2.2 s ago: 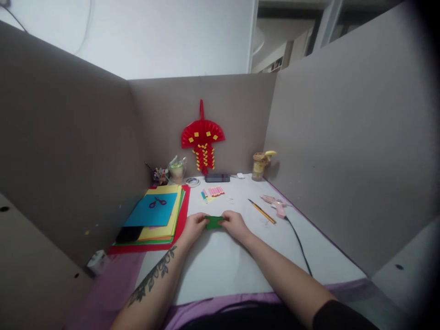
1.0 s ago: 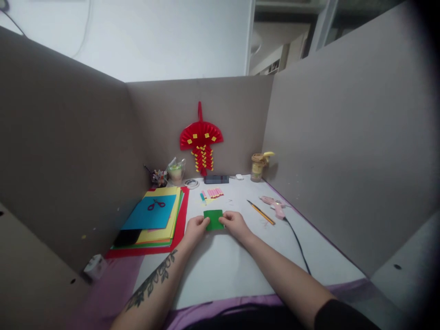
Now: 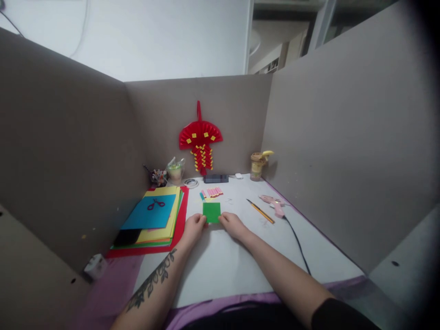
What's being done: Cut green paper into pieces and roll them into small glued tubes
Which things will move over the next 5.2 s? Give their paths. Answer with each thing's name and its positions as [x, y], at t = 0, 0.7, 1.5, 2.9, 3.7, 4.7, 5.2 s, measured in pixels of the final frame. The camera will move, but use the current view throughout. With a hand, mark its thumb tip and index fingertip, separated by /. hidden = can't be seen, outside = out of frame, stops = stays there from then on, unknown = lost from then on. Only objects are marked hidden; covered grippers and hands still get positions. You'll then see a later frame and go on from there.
green paper: [212, 213] [215, 225] [213, 226] [215, 226] [216, 225] [209, 229] [211, 227]
left hand: [204, 216]/[205, 224] [211, 227]/[212, 219] [213, 234]/[204, 223] [206, 225]/[213, 227] [214, 235]/[211, 230] [213, 234]/[210, 221] [211, 234]/[205, 227]
right hand: [219, 217]/[223, 224] [219, 217]/[215, 211] [222, 224]/[217, 214] [225, 222]/[217, 217] [228, 236]/[221, 236] [212, 229]/[206, 218] [217, 224]/[212, 215]

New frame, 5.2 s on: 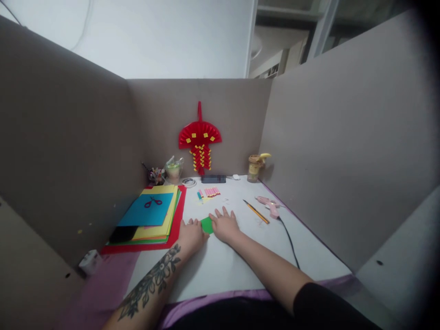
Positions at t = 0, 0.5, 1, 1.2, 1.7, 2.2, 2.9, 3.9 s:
green paper: [207, 225] [210, 224] [215, 219] [192, 203] [177, 203] [198, 216] [203, 221] [203, 221]
yellow utility knife: [257, 213] [263, 218] [247, 208] [249, 207] [212, 209] [214, 209] [216, 210] [220, 222]
left hand: [207, 233]/[202, 225] [206, 227]/[200, 222] [206, 221]/[207, 213] [186, 205]/[186, 207] [170, 203]/[167, 203] [191, 216]/[188, 211] [204, 230]/[199, 209] [200, 222]/[205, 218]
right hand: [213, 223]/[209, 215] [244, 206]/[242, 201] [252, 208]/[250, 206] [253, 209]/[251, 206] [215, 217]/[208, 213] unknown

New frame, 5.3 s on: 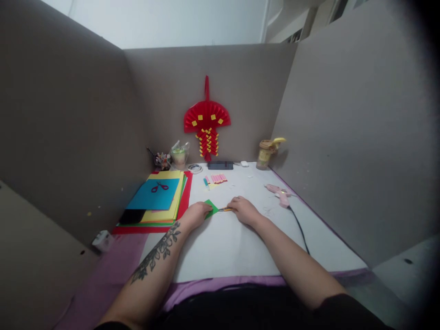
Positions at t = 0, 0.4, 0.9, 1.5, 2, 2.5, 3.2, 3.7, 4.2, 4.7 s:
yellow utility knife: [226, 210] [227, 211] [228, 212] [227, 214] [226, 215] [225, 216] [222, 219] [220, 220] [215, 224] [230, 208]
left hand: [209, 212]/[215, 211] [206, 215]/[215, 208] [207, 214]/[215, 208] [205, 214]/[215, 208] [206, 214]/[215, 208] [206, 214]/[215, 208] [207, 214]/[215, 208] [206, 214]/[215, 208] [206, 214]/[214, 208] [201, 207]/[199, 200]
right hand: [232, 208]/[227, 209] [233, 210]/[227, 211] [233, 211]/[228, 213] [232, 214]/[226, 215] [231, 216]/[226, 217] [229, 217]/[224, 217] [228, 220]/[224, 221] [224, 221]/[221, 222] [221, 225]/[217, 226] [235, 211]/[226, 208]

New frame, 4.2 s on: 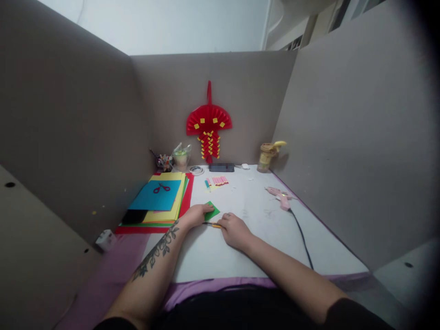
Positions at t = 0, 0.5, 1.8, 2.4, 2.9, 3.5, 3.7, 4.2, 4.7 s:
green paper: [212, 211] [210, 211] [210, 206] [208, 206] [212, 203] [218, 196] [221, 197] [218, 196] [221, 200]
yellow utility knife: [217, 225] [231, 209] [236, 207] [250, 207] stops
left hand: [207, 215]/[216, 209] [202, 208]/[200, 201] [211, 216]/[205, 196] [200, 204]/[194, 193] [206, 203]/[205, 200] [213, 207]/[210, 211] [216, 209]/[211, 213] stops
right hand: [222, 226]/[218, 228] [236, 212]/[227, 209] [242, 208]/[235, 207] [216, 213]/[213, 207] [220, 207]/[220, 199] [220, 206]/[222, 199] [218, 207]/[223, 200] [232, 198]/[239, 194] [222, 209]/[221, 207]

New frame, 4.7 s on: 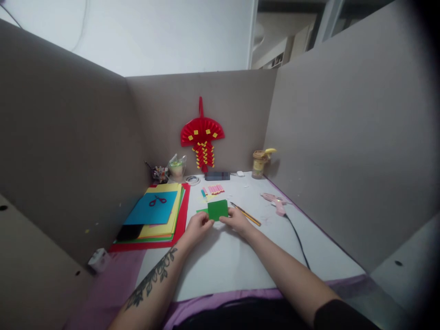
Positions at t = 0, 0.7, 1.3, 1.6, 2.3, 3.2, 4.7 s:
green paper: [218, 210] [214, 219] [216, 230] [216, 231] [210, 216] [208, 213] [204, 209]
yellow utility knife: [248, 215] [248, 215] [248, 215] [248, 215] [241, 209] [232, 203] [228, 209]
left hand: [212, 221]/[208, 225] [207, 214]/[207, 217] [211, 220]/[212, 222] [212, 222]/[212, 224] [203, 216]/[204, 215] [199, 210]/[203, 208] [193, 206]/[196, 204]
right hand: [219, 219]/[218, 217] [218, 222]/[216, 217] [219, 217]/[220, 221] [218, 220]/[219, 222] [245, 213]/[246, 211] [237, 207]/[235, 205] [234, 210]/[232, 210]

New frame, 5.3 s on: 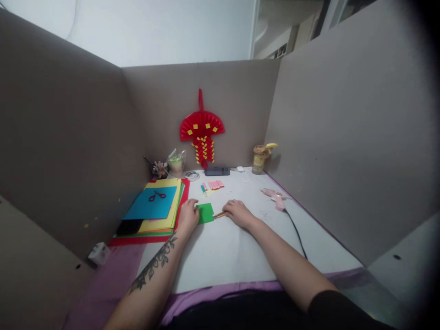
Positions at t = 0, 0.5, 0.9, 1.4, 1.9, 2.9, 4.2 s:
left hand: [197, 209]/[201, 203] [207, 221]/[215, 216] [204, 217]/[213, 213] stops
right hand: [226, 214]/[223, 212] [222, 216]/[219, 215] [224, 214]/[221, 214] [224, 216]/[221, 216] [224, 216]/[221, 217] [223, 220]/[221, 221] [220, 221]/[218, 223]

